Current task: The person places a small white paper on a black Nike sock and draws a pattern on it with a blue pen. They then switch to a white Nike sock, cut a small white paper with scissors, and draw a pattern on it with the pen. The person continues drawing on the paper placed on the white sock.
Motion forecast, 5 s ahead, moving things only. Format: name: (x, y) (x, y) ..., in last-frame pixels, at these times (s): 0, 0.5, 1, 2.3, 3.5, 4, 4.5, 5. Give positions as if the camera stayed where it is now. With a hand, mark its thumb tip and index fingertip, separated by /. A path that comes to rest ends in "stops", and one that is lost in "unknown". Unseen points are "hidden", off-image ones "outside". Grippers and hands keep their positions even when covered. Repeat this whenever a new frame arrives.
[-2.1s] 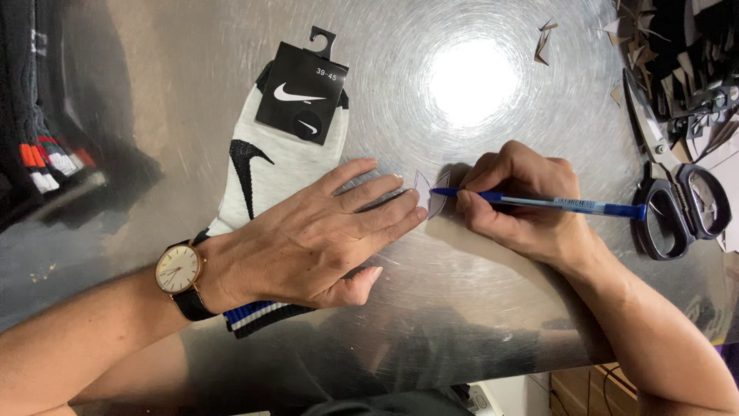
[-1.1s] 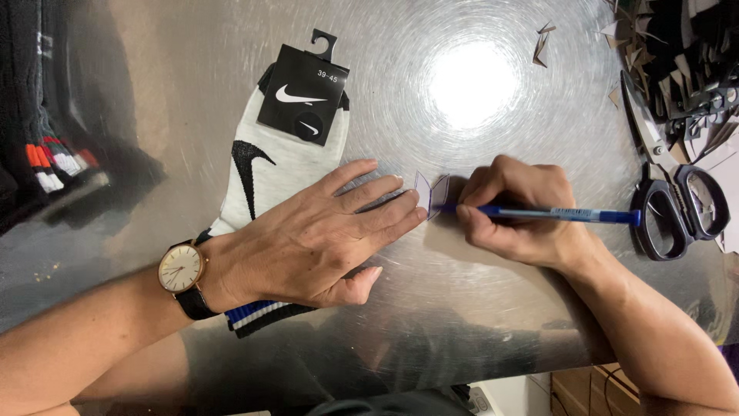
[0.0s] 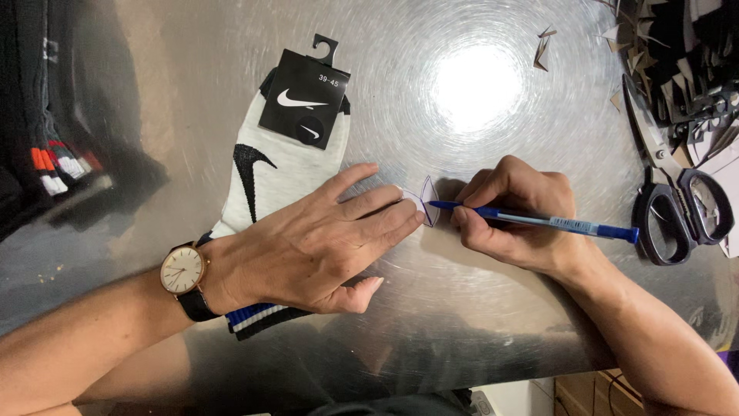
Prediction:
right hand: (457, 216)/(478, 209) (451, 219)/(475, 211) (455, 200)/(479, 193) (456, 216)/(482, 211) (455, 212)/(480, 206) (461, 216)/(485, 211) (461, 209)/(487, 205) (459, 208)/(483, 204)

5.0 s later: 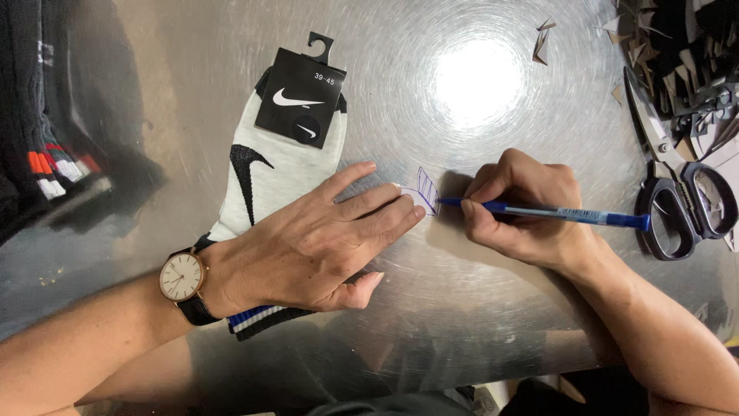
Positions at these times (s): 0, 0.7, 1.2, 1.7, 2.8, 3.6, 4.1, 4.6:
blue ballpoint pen: (543, 211) (554, 193) (540, 210) (533, 213) (528, 203) (549, 205) (530, 215) (529, 211)
small white paper cutout: (420, 193) (423, 207) (431, 215) (429, 216) stops
left hand: (375, 276)/(416, 211) (376, 281)/(413, 230) (380, 297)/(414, 237) (380, 292)/(412, 235) (374, 296)/(408, 238) (376, 292)/(411, 231) (377, 299)/(405, 232) (376, 301)/(401, 231)
right hand: (462, 206)/(487, 203) (476, 194)/(491, 188) (460, 222)/(480, 215) (456, 225)/(476, 218) (452, 205)/(471, 201) (467, 212)/(483, 209) (452, 226)/(471, 217) (448, 220)/(467, 212)

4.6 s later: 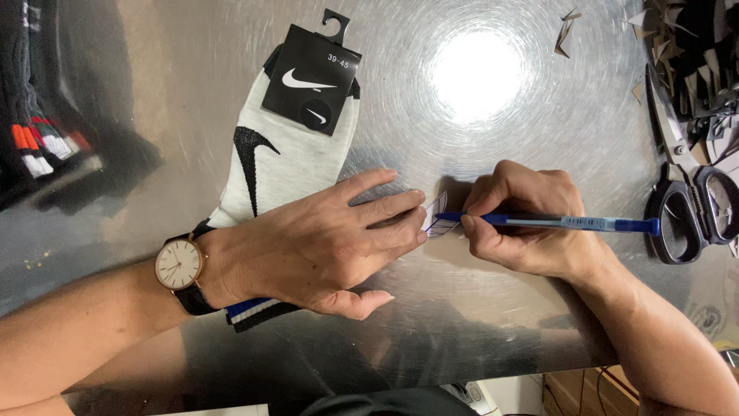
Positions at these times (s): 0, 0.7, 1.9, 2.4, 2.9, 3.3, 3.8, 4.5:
blue ballpoint pen: (548, 221) (543, 230) (539, 230) (560, 226) (549, 223) (537, 233) (539, 232) (536, 238)
small white paper cutout: (440, 216) (440, 215) (440, 217) (442, 216) (428, 206) stops
left hand: (384, 304)/(414, 233) (384, 302)/(416, 232) (383, 301)/(381, 251) (381, 295)/(414, 233) (386, 304)/(417, 239) (388, 304)/(408, 238) (388, 303)/(405, 237) (385, 304)/(402, 237)

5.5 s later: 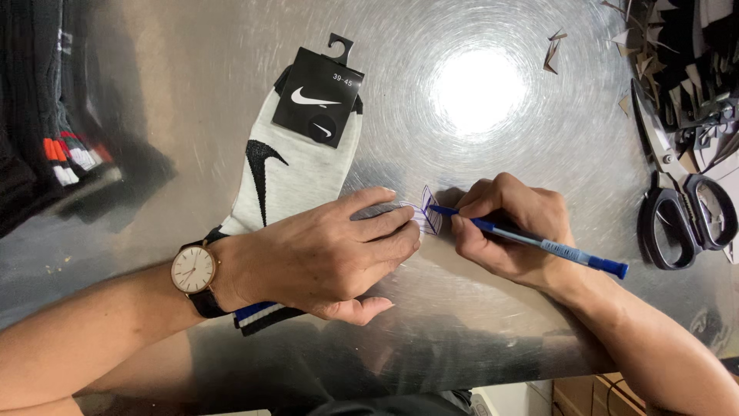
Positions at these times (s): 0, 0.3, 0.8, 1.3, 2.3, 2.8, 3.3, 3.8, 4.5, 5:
left hand: (385, 310)/(396, 248) (385, 309)/(402, 243) (383, 307)/(400, 242) (385, 308)/(402, 240) (384, 309)/(399, 241) (385, 309)/(400, 243) (385, 308)/(395, 244) (382, 307)/(415, 233) (384, 304)/(415, 225) (384, 306)/(414, 226)

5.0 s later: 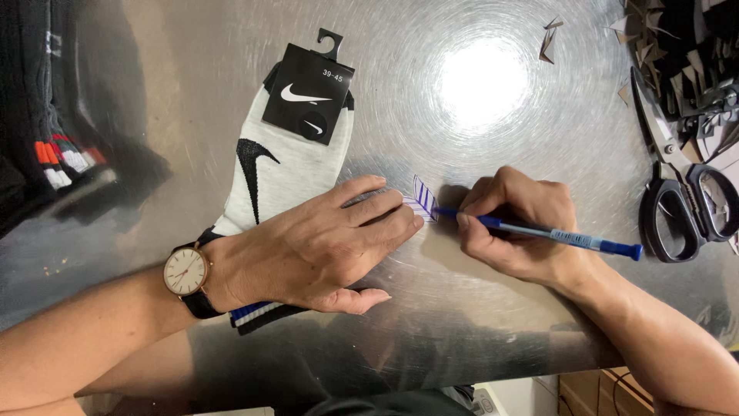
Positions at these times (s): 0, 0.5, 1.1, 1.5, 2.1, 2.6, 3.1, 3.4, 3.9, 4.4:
blue ballpoint pen: (537, 231) (538, 226) (578, 192) (555, 206) (535, 225) (539, 223) (540, 223) (547, 222) (349, 230) (537, 194)
small white paper cutout: (419, 201) (420, 202) (423, 209) (428, 222) (428, 222) (430, 222) (432, 222) (436, 218) (287, 293) (417, 232)
left hand: (381, 303)/(411, 222) (382, 300)/(409, 221) (375, 302)/(408, 225) (377, 303)/(404, 238) (381, 302)/(392, 241) (382, 302)/(392, 241) (383, 304)/(385, 243) (378, 299)/(386, 239) (262, 328)/(276, 311) (355, 311)/(371, 251)
right hand: (458, 220)/(479, 216) (460, 217)/(482, 214) (494, 190)/(508, 186) (474, 210)/(493, 205) (457, 235)/(476, 225) (459, 227)/(480, 219) (458, 226)/(479, 219) (470, 223)/(490, 217) (326, 258)/(326, 246) (463, 202)/(462, 196)

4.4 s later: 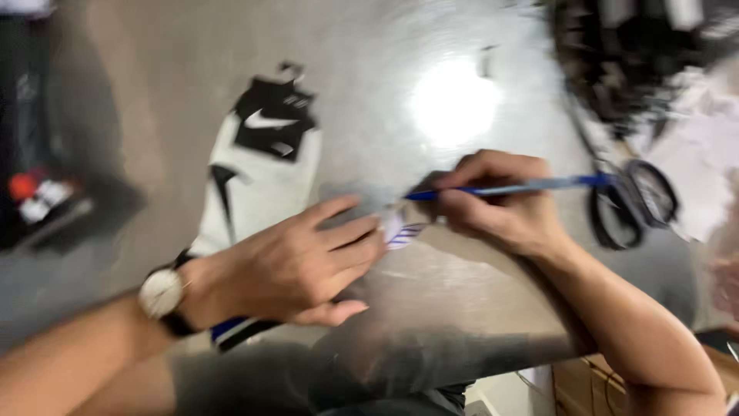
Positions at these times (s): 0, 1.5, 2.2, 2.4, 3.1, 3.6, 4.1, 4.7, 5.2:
blue ballpoint pen: (508, 188) (501, 215) (501, 221) (506, 220) (498, 225) stops
small white paper cutout: (400, 230) (403, 222) (404, 221) stops
left hand: (343, 310)/(357, 250) (364, 309)/(369, 244) (365, 309)/(375, 243) (366, 307)/(367, 250) (371, 298)/(364, 250) (369, 301)/(363, 255) (367, 301)/(350, 261) (368, 300)/(362, 253) (368, 302)/(367, 247)
right hand: (441, 199)/(439, 194) (432, 222)/(447, 216) (431, 223)/(448, 216) (437, 216)/(455, 210) (430, 231)/(448, 224) (432, 228)/(449, 222) (430, 233)/(448, 227) (430, 230)/(448, 222) (431, 228)/(450, 221)

